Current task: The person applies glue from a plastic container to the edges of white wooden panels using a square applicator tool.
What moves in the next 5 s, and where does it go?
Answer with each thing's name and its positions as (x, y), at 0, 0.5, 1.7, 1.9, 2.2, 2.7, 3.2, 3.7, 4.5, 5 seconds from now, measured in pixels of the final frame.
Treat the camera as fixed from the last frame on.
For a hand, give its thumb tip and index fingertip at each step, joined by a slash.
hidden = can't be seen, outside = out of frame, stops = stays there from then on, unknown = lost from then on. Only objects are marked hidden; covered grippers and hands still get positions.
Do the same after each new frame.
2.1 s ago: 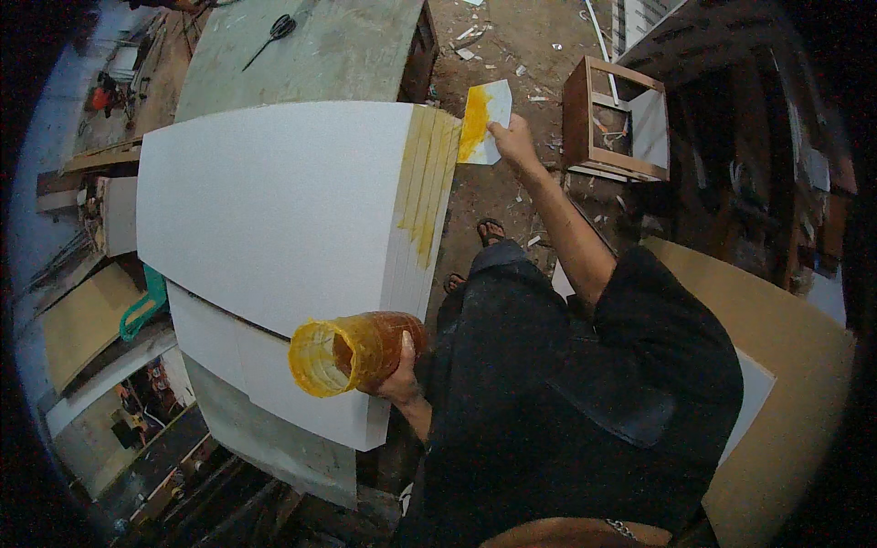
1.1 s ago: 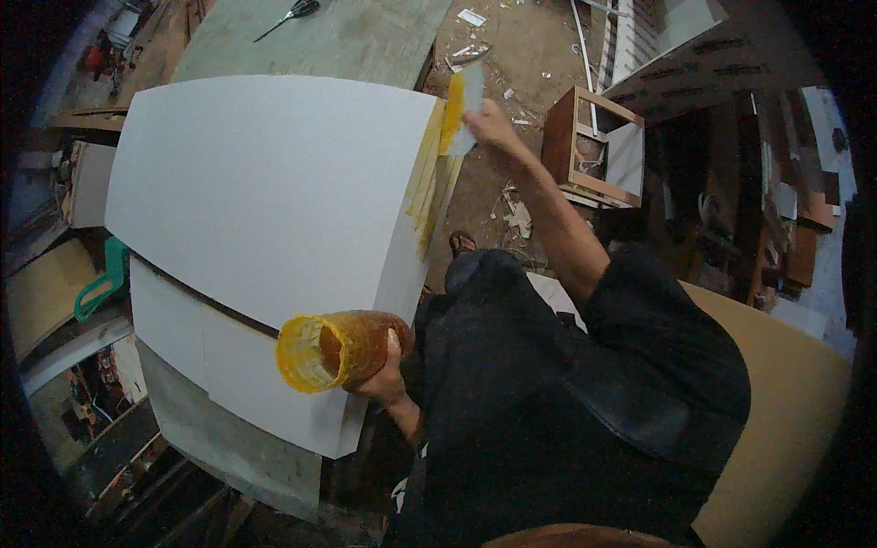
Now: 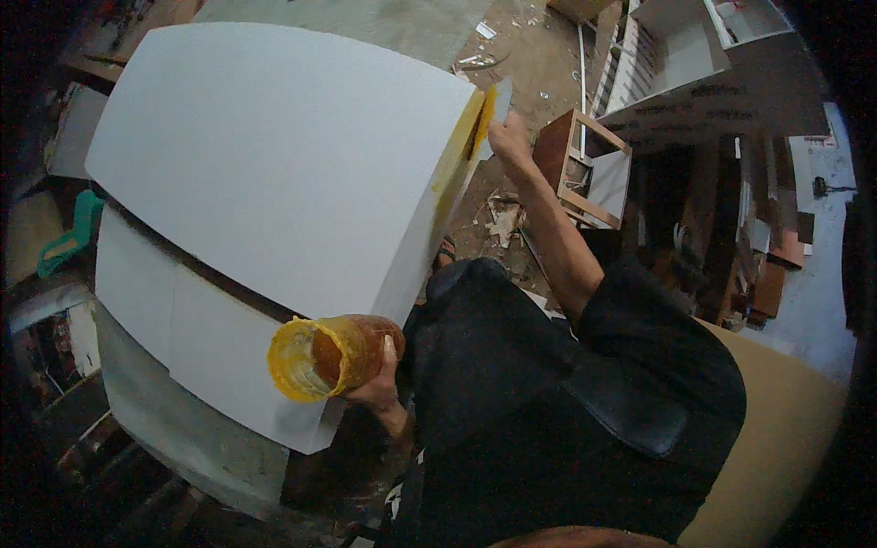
plastic glue container: (336, 355) (318, 358) (330, 365) (328, 366) (327, 366) (325, 364) (332, 370) (335, 372) (323, 371) (323, 369)
white square glue applicator: (492, 119) (474, 103) (493, 177) (488, 180) (480, 178) (484, 183) (483, 176) (475, 170) (488, 204) (484, 208)
left hand: (385, 342)/(317, 341) (369, 348)/(309, 337) (374, 350)/(328, 348) (374, 349)/(328, 346) (371, 350)/(321, 348) (374, 350)/(315, 344) (380, 354)/(320, 353) (382, 354)/(322, 353) (368, 356)/(315, 354) (369, 355)/(317, 352)
right hand: (490, 121)/(486, 118) (471, 103)/(466, 103) (496, 183)/(494, 175) (493, 185)/(490, 177) (479, 187)/(475, 183) (487, 187)/(481, 180) (483, 183)/(481, 174) (472, 179)/(471, 170) (493, 211)/(492, 205) (485, 213)/(482, 207)

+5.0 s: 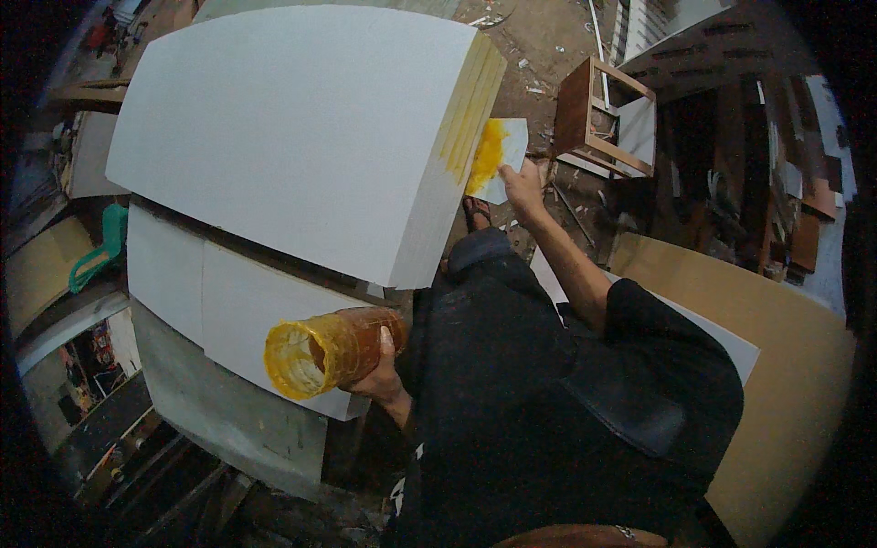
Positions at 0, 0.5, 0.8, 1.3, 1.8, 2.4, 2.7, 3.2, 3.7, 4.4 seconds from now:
white square glue applicator: (497, 159) (492, 151) (490, 155) (476, 154) (474, 149) (543, 116) (494, 179) (487, 181) (485, 183) (478, 180)
right hand: (498, 164)/(496, 158) (494, 160)/(492, 157) (493, 163)/(491, 158) (479, 161)/(477, 150) (473, 158)/(472, 152) (542, 133)/(548, 123) (497, 185)/(497, 178) (488, 186)/(487, 179) (487, 191)/(486, 183) (480, 187)/(480, 177)

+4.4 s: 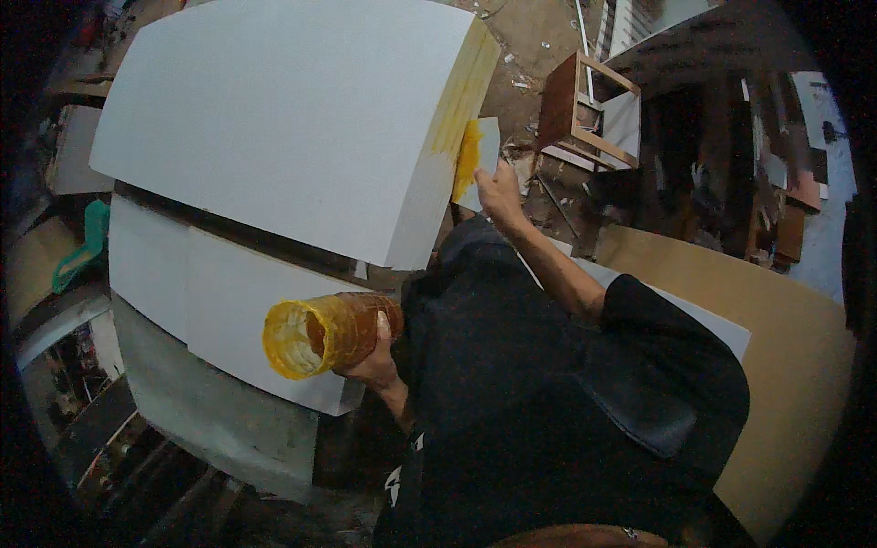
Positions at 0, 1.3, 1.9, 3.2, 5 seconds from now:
plastic glue container: (330, 333) (329, 347) (324, 334) (325, 324) (386, 231)
white square glue applicator: (476, 162) (484, 147) (477, 199) (480, 191) (492, 232)
left hand: (379, 316)/(323, 317) (374, 322)/(324, 324) (375, 319)/(317, 312) (375, 315)/(319, 303) (375, 242)/(347, 209)
right hand: (477, 168)/(476, 159) (493, 153)/(490, 150) (478, 205)/(477, 199) (480, 206)/(476, 196) (511, 238)/(499, 229)

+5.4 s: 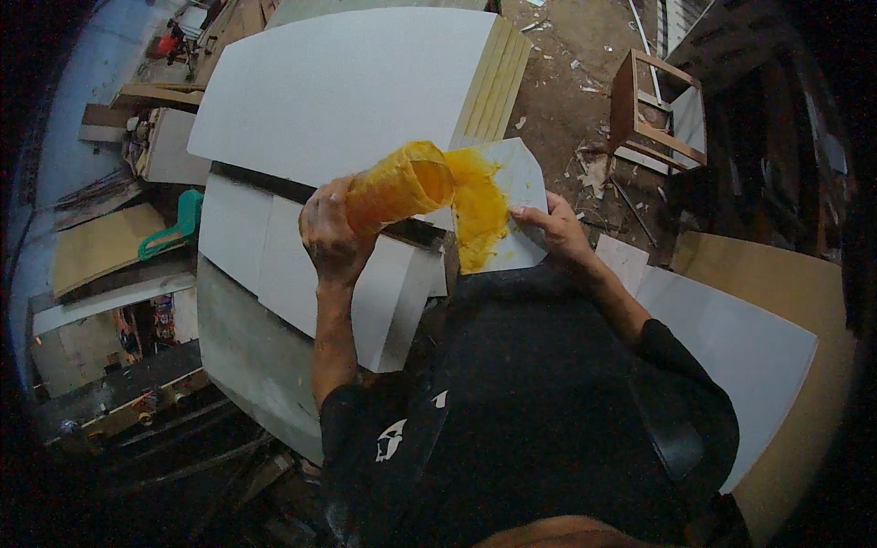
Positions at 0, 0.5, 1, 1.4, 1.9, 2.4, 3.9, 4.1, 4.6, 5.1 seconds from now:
plastic glue container: (386, 192) (399, 221) (382, 188) (408, 242) (277, 229) (330, 263) hidden hidden hidden (278, 256)
white square glue applicator: (497, 204) (499, 194) (485, 204) (500, 144) (478, 178) (532, 197) (506, 213) (502, 220) (507, 223) (542, 160)
left hand: (387, 206)/(351, 177) (394, 235)/(361, 208) (382, 209)/(339, 182) (420, 264)/(375, 232) (308, 249)/(264, 198) (386, 260)/(323, 245) unknown
right hand: (514, 208)/(509, 203) (513, 198)/(508, 192) (504, 207)/(500, 203) (522, 152)/(512, 142) (488, 182)/(485, 172) (541, 202)/(539, 195) (511, 213)/(505, 212) (506, 219)/(501, 217) (513, 224)/(509, 222) (560, 162)/(553, 154)

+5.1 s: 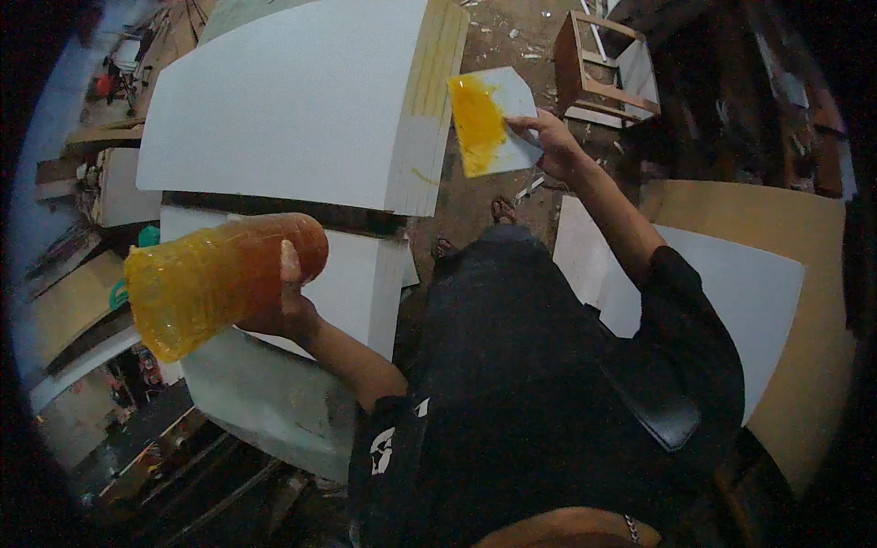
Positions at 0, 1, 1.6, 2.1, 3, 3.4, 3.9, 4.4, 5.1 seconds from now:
plastic glue container: (226, 278) (272, 330) (292, 327) (302, 323) (290, 317) (297, 325) (297, 324) (299, 320) (302, 314)
white square glue applicator: (493, 122) (459, 140) (468, 134) (451, 131) (525, 112) (474, 146) (461, 146) (434, 137) (475, 159)
left hand: (285, 244)/(213, 252) (323, 309)/(259, 311) (338, 310)/(279, 304) (347, 310)/(300, 305) (338, 304)/(285, 298) (341, 310)/(286, 308) (344, 311)/(288, 310) (346, 308)/(294, 300) (348, 303)/(300, 294)
right hand: (513, 120)/(503, 114) (460, 144)/(463, 134) (472, 135)/(470, 129) (453, 130)/(457, 123) (530, 117)/(532, 114) (477, 149)/(476, 144) (463, 148)/(462, 141) (438, 139)/(440, 132) (479, 161)/(479, 156)

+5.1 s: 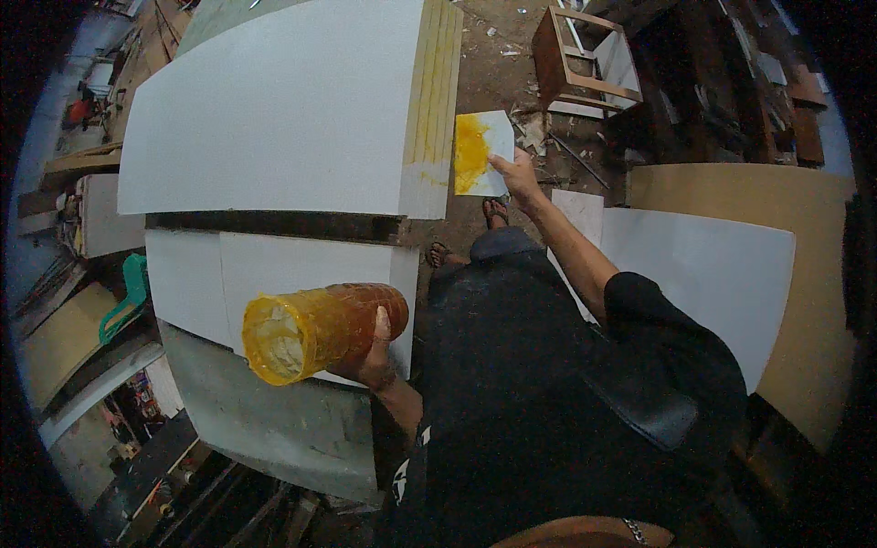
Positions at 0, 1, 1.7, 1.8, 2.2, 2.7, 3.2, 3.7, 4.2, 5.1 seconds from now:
white square glue applicator: (484, 152) (478, 148) (453, 160) (450, 160) (422, 153) (506, 150) (484, 180) (469, 176) (458, 169) (498, 127)
right hand: (489, 154)/(486, 149) (483, 149)/(481, 141) (456, 166)/(455, 153) (453, 166)/(451, 152) (428, 166)/(427, 154) (513, 156)/(515, 149) (489, 183)/(486, 180) (468, 179)/(469, 169) (457, 176)/(454, 161) (502, 131)/(500, 126)

